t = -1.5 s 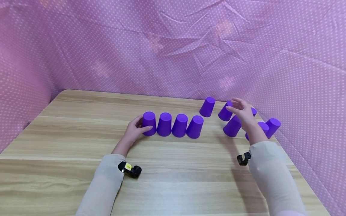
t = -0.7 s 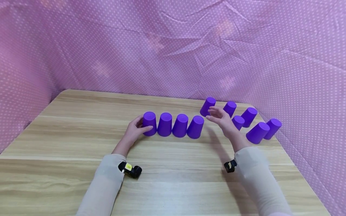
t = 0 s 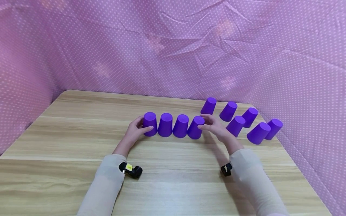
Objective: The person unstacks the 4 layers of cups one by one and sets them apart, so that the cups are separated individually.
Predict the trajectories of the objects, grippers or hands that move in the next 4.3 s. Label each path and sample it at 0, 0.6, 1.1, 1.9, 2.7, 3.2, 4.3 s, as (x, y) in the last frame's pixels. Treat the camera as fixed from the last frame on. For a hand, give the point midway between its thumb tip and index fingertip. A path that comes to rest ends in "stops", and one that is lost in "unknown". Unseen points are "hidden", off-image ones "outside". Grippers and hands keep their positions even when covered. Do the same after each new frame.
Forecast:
purple plastic cup: (196, 128) (196, 128) (197, 127) (203, 122) (215, 123) (223, 131) (253, 143)
right hand: (197, 121) (195, 123) (195, 122) (203, 117) (215, 118) (223, 126) (255, 138)

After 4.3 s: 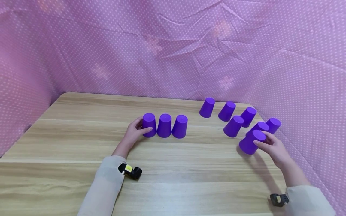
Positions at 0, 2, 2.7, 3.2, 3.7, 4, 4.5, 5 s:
purple plastic cup: (252, 142) (282, 149) stops
right hand: (254, 138) (284, 144) unknown

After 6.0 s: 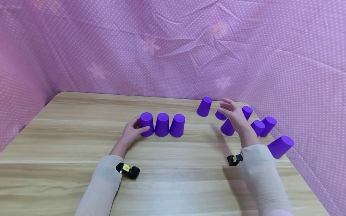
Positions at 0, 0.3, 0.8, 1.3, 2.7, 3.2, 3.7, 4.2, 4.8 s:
purple plastic cup: (177, 125) (177, 125) (177, 125) (177, 125) (177, 125) (181, 123) (188, 122) (196, 124) (212, 129)
right hand: (217, 104) (209, 107) (196, 113) (186, 117) (176, 119) (181, 117) (188, 116) (197, 118) (212, 123)

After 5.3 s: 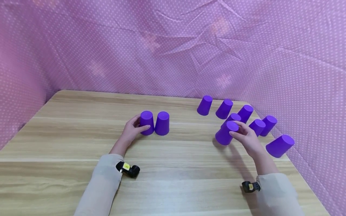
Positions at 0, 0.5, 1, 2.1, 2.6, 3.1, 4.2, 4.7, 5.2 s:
purple plastic cup: (227, 133) (239, 135) (249, 139) (248, 143) stops
right hand: (228, 128) (241, 131) (251, 134) (250, 138) (251, 139) (253, 136) (250, 117) (238, 110) (219, 110)

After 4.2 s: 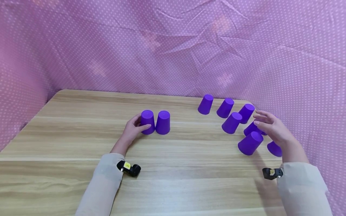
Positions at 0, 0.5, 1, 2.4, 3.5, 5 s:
purple plastic cup: (163, 122) (163, 122) (163, 122) (163, 122) (163, 123) (174, 119)
right hand: (251, 117) (239, 110) (219, 109) (181, 116) (162, 117) (173, 113)

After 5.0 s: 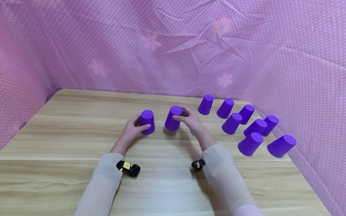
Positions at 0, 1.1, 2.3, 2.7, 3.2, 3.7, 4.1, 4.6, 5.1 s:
purple plastic cup: (174, 118) (193, 120) (216, 133) (219, 135) (220, 138) stops
right hand: (172, 112) (193, 114) (216, 126) (219, 129) (220, 133) stops

